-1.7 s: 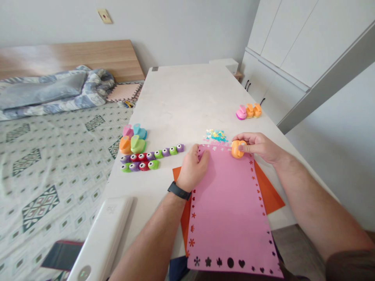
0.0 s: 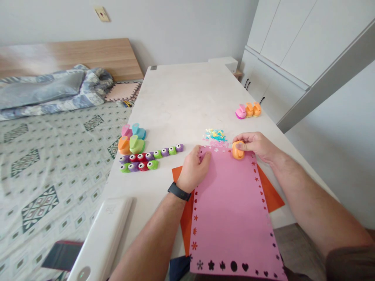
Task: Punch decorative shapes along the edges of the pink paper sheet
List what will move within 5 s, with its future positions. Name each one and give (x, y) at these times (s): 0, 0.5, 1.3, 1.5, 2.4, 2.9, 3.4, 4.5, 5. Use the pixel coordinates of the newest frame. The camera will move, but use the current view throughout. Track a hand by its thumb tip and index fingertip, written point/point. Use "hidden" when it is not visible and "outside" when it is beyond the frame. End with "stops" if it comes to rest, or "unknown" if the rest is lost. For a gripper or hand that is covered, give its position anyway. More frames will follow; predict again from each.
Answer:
pink paper sheet: (232, 204) (232, 203) (231, 206) (231, 206) (233, 213) (233, 214) (232, 211) (231, 214) (229, 214)
orange craft punch: (238, 151) (241, 136) (244, 128) (243, 129) (234, 145) (236, 139) (244, 136) (244, 123) (246, 122)
left hand: (209, 152)/(205, 158) (208, 152)/(205, 158) (208, 153)/(203, 159) (208, 153)/(203, 159) (210, 161)/(206, 164) stops
right hand: (234, 146)/(233, 143) (243, 131)/(241, 130) (252, 120)/(250, 126) (251, 121)/(251, 126) (237, 134)/(238, 140) (242, 128)/(243, 134) (247, 126)/(249, 130) (244, 117)/(250, 110) (160, 133)/(166, 125)

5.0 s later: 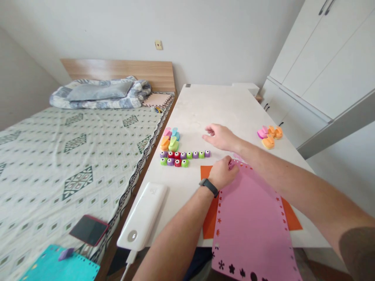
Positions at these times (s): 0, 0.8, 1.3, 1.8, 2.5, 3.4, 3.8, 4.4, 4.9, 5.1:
pink paper sheet: (251, 216) (251, 216) (251, 216) (255, 213) (257, 208) (256, 206) (257, 205) stops
green craft punch: (173, 144) (174, 144) (236, 127) (262, 149) (269, 152) (263, 155) (263, 154) (262, 158) stops
right hand: (201, 137)/(205, 132) (170, 138)/(176, 139) (245, 123)/(245, 125) (270, 144)/(264, 143) (275, 141)/(271, 146) (266, 146)/(261, 147) (266, 146)/(261, 147) (261, 149)/(257, 152) stops

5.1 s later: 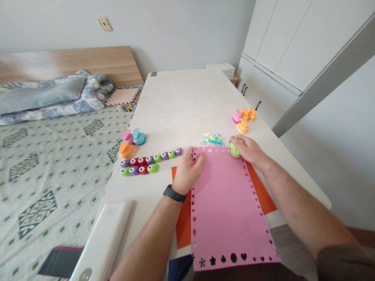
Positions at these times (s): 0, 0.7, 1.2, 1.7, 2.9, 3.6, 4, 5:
green craft punch: (235, 149) (235, 149) (235, 150) (236, 151) (237, 152) (240, 145) (246, 139) hidden
right hand: (231, 138)/(230, 145) (232, 138)/(230, 144) (233, 140)/(231, 145) (234, 140)/(231, 145) (235, 140)/(232, 146) (243, 134)/(237, 138) (250, 127)/(245, 131) unknown

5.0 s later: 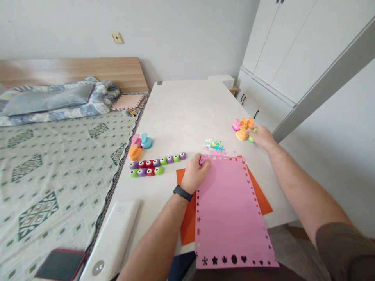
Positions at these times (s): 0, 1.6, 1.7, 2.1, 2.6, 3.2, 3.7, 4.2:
pink paper sheet: (229, 205) hidden hidden (227, 219) (229, 216) (229, 204) (229, 201) (229, 200)
orange craft punch: (136, 153) (136, 153) (136, 153) (136, 155) (162, 128) (241, 144) (241, 147) (240, 151)

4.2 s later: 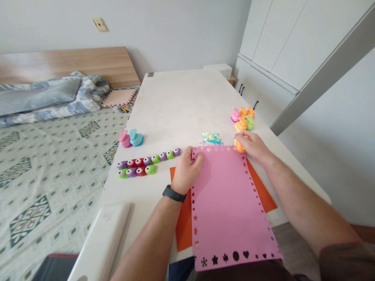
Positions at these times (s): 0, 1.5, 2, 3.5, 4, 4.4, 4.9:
orange craft punch: (239, 144) (240, 146) (240, 147) (240, 146) (249, 138) (249, 138) (249, 135)
right hand: (236, 135)/(236, 140) (241, 133)/(235, 142) (240, 134)/(236, 143) (240, 135)/(235, 141) (254, 126)/(247, 130) (255, 126)/(249, 129) (251, 126)/(252, 129)

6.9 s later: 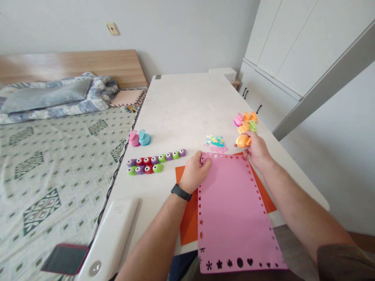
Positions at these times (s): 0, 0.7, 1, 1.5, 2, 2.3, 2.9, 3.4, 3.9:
orange craft punch: (243, 141) (250, 143) (251, 143) (232, 145) (231, 142) (232, 140) (236, 138) stops
right hand: (246, 131)/(242, 135) (251, 134)/(242, 138) (251, 135)/(242, 138) (236, 138)/(232, 143) (234, 135)/(233, 141) (236, 133)/(233, 138) (243, 127)/(236, 137) (245, 129)/(237, 136) (247, 128)/(237, 134)

